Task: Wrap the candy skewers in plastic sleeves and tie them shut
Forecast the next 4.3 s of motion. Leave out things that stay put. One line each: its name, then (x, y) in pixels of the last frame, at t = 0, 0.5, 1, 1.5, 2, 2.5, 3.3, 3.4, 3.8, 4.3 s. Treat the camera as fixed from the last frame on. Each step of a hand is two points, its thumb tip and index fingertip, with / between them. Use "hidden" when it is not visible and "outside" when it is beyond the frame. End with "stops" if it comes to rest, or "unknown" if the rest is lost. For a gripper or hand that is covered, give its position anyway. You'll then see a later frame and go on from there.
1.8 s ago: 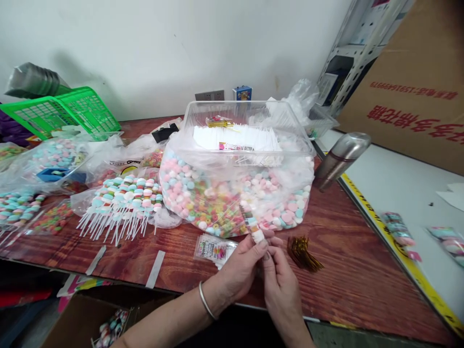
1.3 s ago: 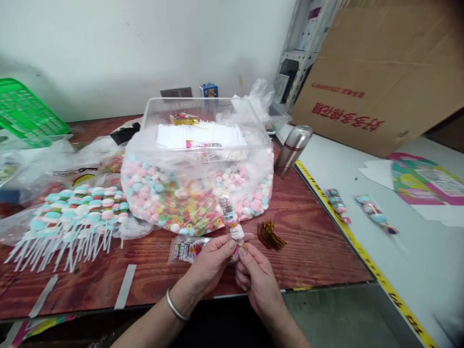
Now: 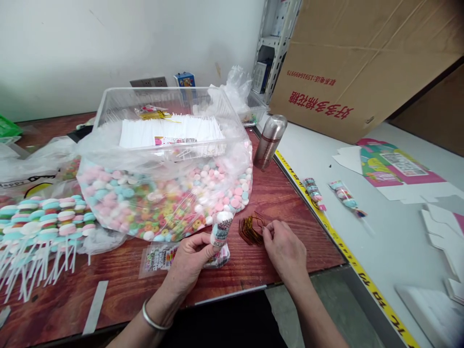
candy skewer in printed sleeve: (221, 230) (215, 225) (214, 222) (232, 229) (229, 227) (226, 215) (215, 208) (216, 207) (222, 213) (216, 211)
gold twist tie: (260, 222) (265, 221) (258, 220) (254, 222) (216, 236) (212, 229) (206, 226) (206, 225) (210, 230) (206, 230)
left hand: (219, 244)/(219, 248) (214, 238)/(218, 237) (211, 237)/(217, 236) (209, 235)/(219, 236) (214, 240)/(218, 231) (213, 229)/(215, 228) (206, 229)/(213, 235) (205, 228)/(212, 235) (207, 240)/(213, 225) (205, 236)/(210, 245)
right hand: (267, 227)/(268, 233) (276, 227)/(273, 228) (264, 222)/(263, 223) (259, 227)/(259, 224) (217, 236)/(218, 231) (216, 235)/(215, 229) (209, 231)/(210, 237) (208, 232)/(209, 235) (212, 235)/(216, 246) (207, 237)/(207, 235)

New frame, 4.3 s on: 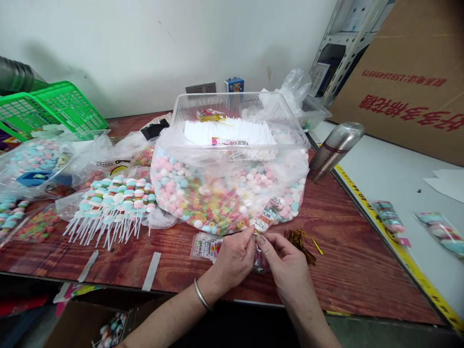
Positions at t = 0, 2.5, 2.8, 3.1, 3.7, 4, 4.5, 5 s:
printed clear plastic sleeve: hidden (235, 251) (235, 251) (235, 251) (214, 246) (210, 245) (208, 246) (194, 241)
left hand: (254, 238)/(258, 247) (179, 306)/(186, 294) (241, 257)/(243, 260) (239, 266)/(241, 241) (205, 245)/(202, 242) (205, 246)/(198, 250) (202, 248)/(209, 238) (168, 224)/(175, 229)
right hand: (259, 239)/(255, 237) (318, 244)/(317, 240) (266, 253)/(262, 246) (250, 246)/(251, 246) (228, 249)/(226, 237) (225, 247)/(224, 236) (225, 247)/(222, 232) (222, 255)/(227, 225)

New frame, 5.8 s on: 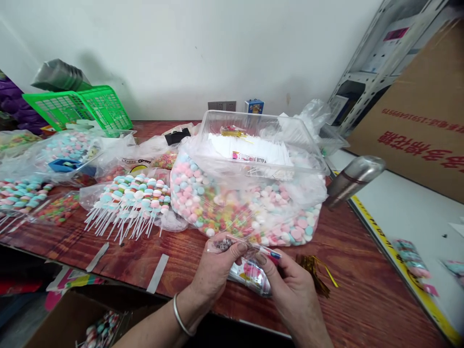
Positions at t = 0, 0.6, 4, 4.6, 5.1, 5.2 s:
printed clear plastic sleeve: (243, 249) (242, 251) (214, 250) (224, 246) stops
left hand: (247, 243)/(243, 250) (239, 241)/(230, 241) (225, 220)/(222, 227) (235, 222)/(232, 228) (228, 219)/(237, 227) (228, 219)/(237, 227)
right hand: (257, 255)/(253, 262) (257, 262)/(255, 252) unknown

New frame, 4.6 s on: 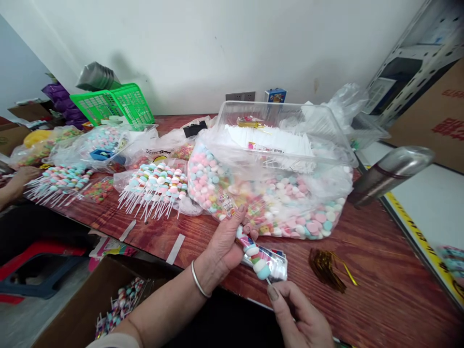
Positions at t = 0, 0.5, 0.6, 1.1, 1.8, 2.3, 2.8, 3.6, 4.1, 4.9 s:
pastel marshmallow skewer: hidden (254, 260) (254, 258) (253, 252) (254, 251) (260, 251) (250, 234) (259, 228) (271, 229) (297, 255)
printed clear plastic sleeve: (236, 220) (237, 219) (237, 220) (236, 215) (241, 221) (258, 243) (249, 232) (258, 226) (270, 227) (297, 255)
left hand: (247, 207)/(244, 213) (241, 203)/(249, 212) (241, 204)/(249, 213) (241, 208)/(251, 208) (247, 210)/(256, 219) (262, 225)/(269, 242) (264, 223)/(267, 235) (281, 250)/(290, 242) (279, 252)/(289, 252) (280, 257)/(283, 260)

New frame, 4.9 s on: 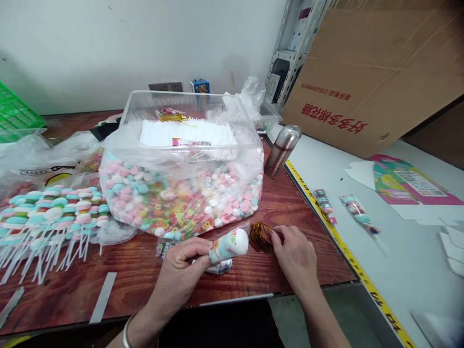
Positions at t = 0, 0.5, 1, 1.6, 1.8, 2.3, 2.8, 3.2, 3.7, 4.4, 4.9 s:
pastel marshmallow skewer: (228, 246) (228, 238) (220, 234) (212, 217) (215, 219) (215, 220) (216, 217) (224, 245) hidden hidden hidden
printed clear plastic sleeve: (228, 246) (229, 238) (220, 234) (213, 216) (216, 218) (216, 219) (217, 216) (226, 245) hidden hidden hidden
gold twist tie: (274, 230) (271, 220) (197, 252) (196, 245) (198, 245) (191, 247) (193, 247) (197, 263) hidden hidden hidden
left hand: (214, 254)/(217, 257) (198, 244)/(210, 241) (199, 252)/(208, 241) (203, 238)/(207, 236) (204, 242)/(208, 238) (198, 246)/(207, 232) (201, 245)/(212, 230) (171, 250)/(217, 262) unknown
right hand: (275, 231)/(275, 233) (278, 226)/(278, 231) (206, 252)/(206, 259) (206, 241)/(207, 233) (207, 242)/(208, 243) (201, 246)/(204, 249) (206, 247)/(206, 251) (220, 256)/(219, 257) unknown

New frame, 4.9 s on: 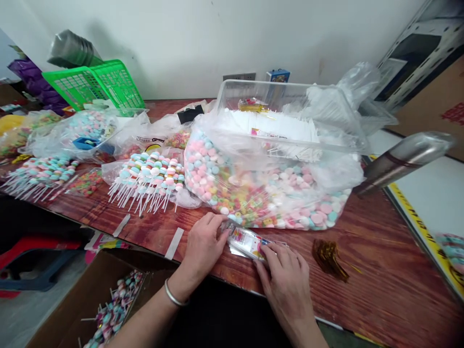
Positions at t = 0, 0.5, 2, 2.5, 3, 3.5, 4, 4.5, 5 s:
printed clear plastic sleeve: (248, 241) (249, 242) (273, 232) (271, 231) (266, 230) (271, 238) (260, 234) (247, 232) (230, 238)
left hand: (228, 229)/(227, 224) (232, 230)/(236, 229) (277, 227)/(279, 220) (271, 224)/(265, 228) (264, 220)/(257, 229) (275, 234)/(270, 231) (257, 223)/(258, 228) (241, 223)/(242, 220) (207, 214)/(209, 221)
right hand: (261, 257)/(260, 247) (260, 255)/(261, 244) (291, 242)/(288, 235) (290, 247)/(294, 267) (285, 253)/(293, 240) (294, 251)/(284, 245) (266, 247)/(268, 235) (251, 243)/(247, 236) (240, 243)/(240, 225)

